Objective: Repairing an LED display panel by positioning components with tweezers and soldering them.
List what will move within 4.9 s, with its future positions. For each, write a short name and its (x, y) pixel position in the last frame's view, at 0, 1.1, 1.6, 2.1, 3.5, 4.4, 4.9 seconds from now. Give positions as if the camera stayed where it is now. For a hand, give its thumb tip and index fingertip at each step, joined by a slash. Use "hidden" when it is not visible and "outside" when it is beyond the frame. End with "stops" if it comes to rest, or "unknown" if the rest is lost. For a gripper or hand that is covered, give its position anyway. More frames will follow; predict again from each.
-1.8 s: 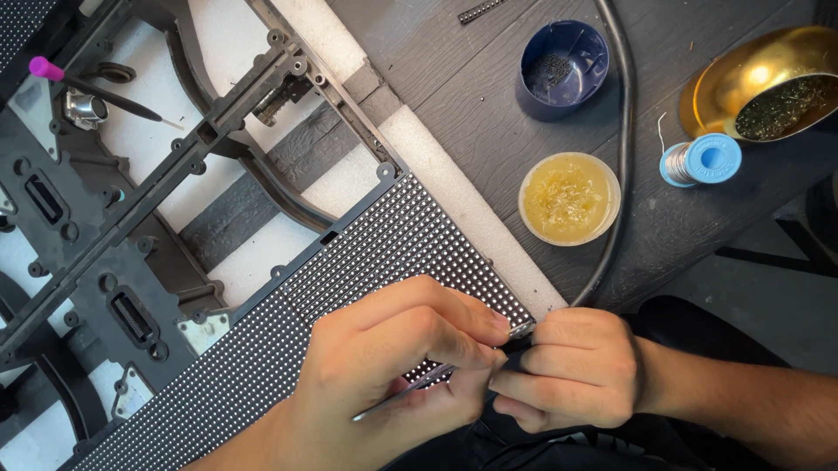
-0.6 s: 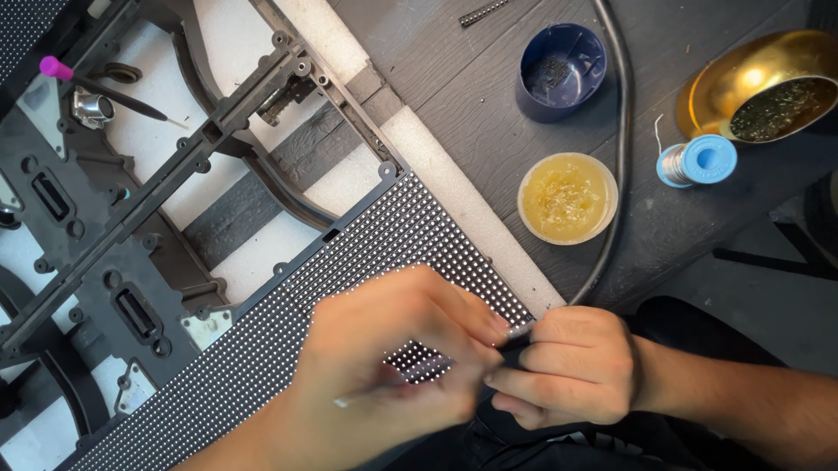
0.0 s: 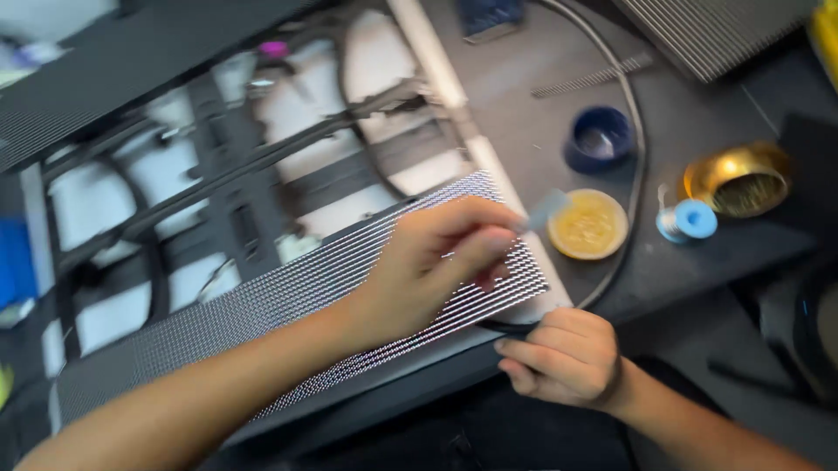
silver perforated tweezers: (537, 218) (376, 315) (376, 315) (376, 315) (376, 315) (376, 315) hidden
dark curved-tip tweezers: hidden outside outside hidden (535, 198) (539, 196) (553, 202)
left hand: (503, 236)/(524, 232) outside outside outside (525, 234)/(550, 247) (526, 226)/(553, 241) (540, 223)/(556, 240)

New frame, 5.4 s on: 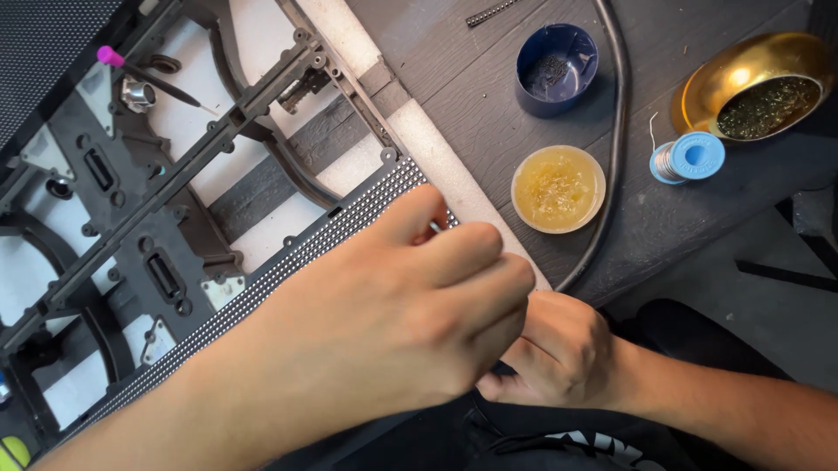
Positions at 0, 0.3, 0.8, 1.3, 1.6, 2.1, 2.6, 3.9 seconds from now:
dark curved-tip tweezers: hidden hidden hidden (433, 294) (432, 291) (450, 279) (385, 248) (370, 214)
left hand: (498, 293)/(476, 305) (529, 330)/(491, 340) (535, 335)/(507, 323) (466, 324)/(487, 297) (466, 316)/(486, 289) (479, 322)/(467, 315) (388, 257)/(407, 232) (342, 236)/(363, 198)
right hand: (472, 364)/(492, 341) (482, 375)/(503, 353) (484, 377)/(487, 353) (478, 368)/(466, 345) (481, 369)/(472, 346) (484, 374)/(477, 348) (479, 370)/(470, 349) (517, 389)/(519, 356)

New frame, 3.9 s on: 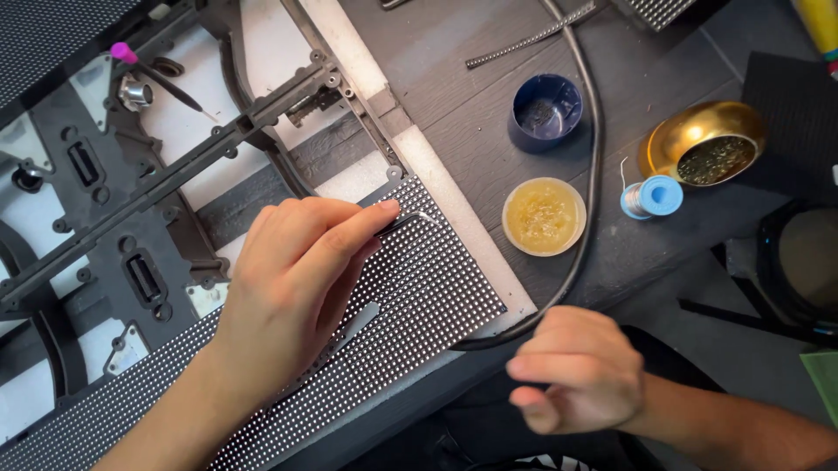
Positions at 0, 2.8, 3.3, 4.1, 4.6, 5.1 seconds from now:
dark curved-tip tweezers: (386, 228) (358, 268) stops
green toothbrush: hidden outside outside (420, 279) (423, 289) (434, 287)
clear spray bottle: hidden hidden outside (573, 376) (595, 377) (587, 389)
left hand: (364, 245)/(388, 211) outside outside (379, 226)/(333, 273) (390, 239)/(364, 270) (399, 241)/(374, 276)

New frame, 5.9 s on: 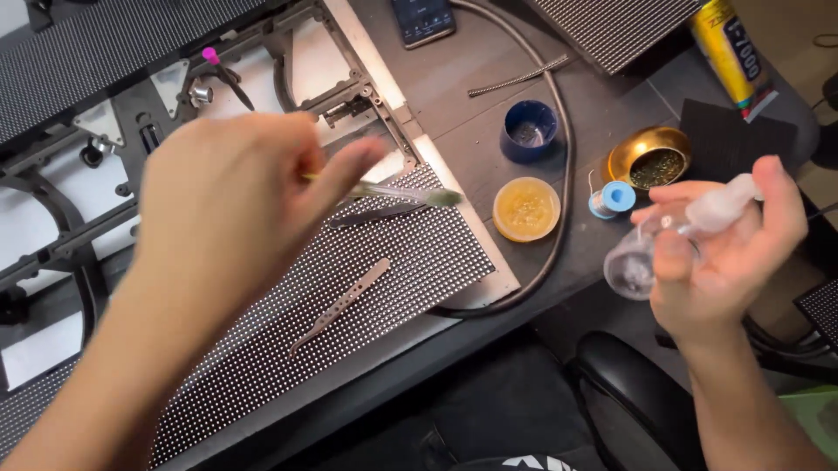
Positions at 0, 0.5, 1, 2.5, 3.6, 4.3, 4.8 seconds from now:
silver perforated tweezers: (342, 305) (342, 305) (342, 305) (434, 223) (447, 237) (468, 257) (481, 260)
green toothbrush: (343, 187) (273, 274) stops
clear spray bottle: (674, 238) (658, 234) (671, 225) stops
round tub of yellow flux: (526, 209) (526, 209) (526, 209) (538, 226) (533, 215) stops
left hand: (375, 153)/(292, 206) (269, 297)/(252, 292) (328, 335)/(308, 311) (467, 210)/(472, 189) (473, 199)/(481, 196) (484, 216)/(497, 204) (497, 220)/(505, 216)
right hand: (669, 227)/(759, 169) (650, 257)/(750, 205) (557, 311)/(568, 279) (510, 255)/(578, 190) (504, 246)/(568, 178) (501, 248)/(568, 175) (508, 257)/(570, 184)

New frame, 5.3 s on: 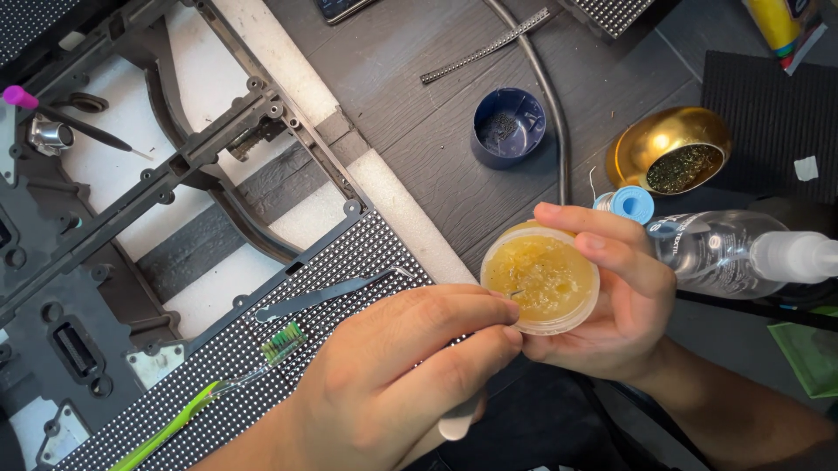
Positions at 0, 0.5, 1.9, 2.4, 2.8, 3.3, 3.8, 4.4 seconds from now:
silver perforated tweezers: (469, 399) (424, 350) (415, 342) (410, 322) (433, 320) (431, 311) (403, 291) (404, 293)
round tub of yellow flux: (540, 279) (515, 247) (490, 231) stops
left hand: (481, 382)/(511, 343) (448, 349)/(459, 342) (430, 345)/(439, 342) (427, 330)/(435, 319) (443, 350)/(454, 350) (442, 340)/(451, 342) (418, 315)/(426, 314) (427, 312)/(430, 309)
right hand: (519, 348)/(591, 246) (490, 286)/(544, 206) (522, 406)/(477, 350) (573, 386)/(540, 322) (546, 419)/(508, 351) (532, 425)/(487, 357) (529, 449)/(508, 375) (530, 377)/(544, 351)

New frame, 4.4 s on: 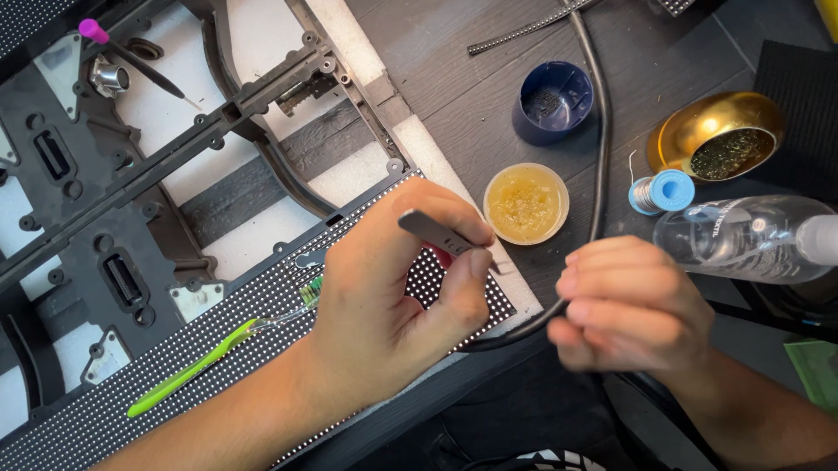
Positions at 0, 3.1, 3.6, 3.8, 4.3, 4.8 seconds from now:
silver perforated tweezers: (448, 239) (220, 464) stops
clear spray bottle: (750, 239) (830, 371) outside outside (819, 52) (819, 52)
blue and yellow soldering iron: hidden hidden hidden (156, 465) outside outside
right hand: (561, 334)/(579, 309) (799, 403)/outside unknown

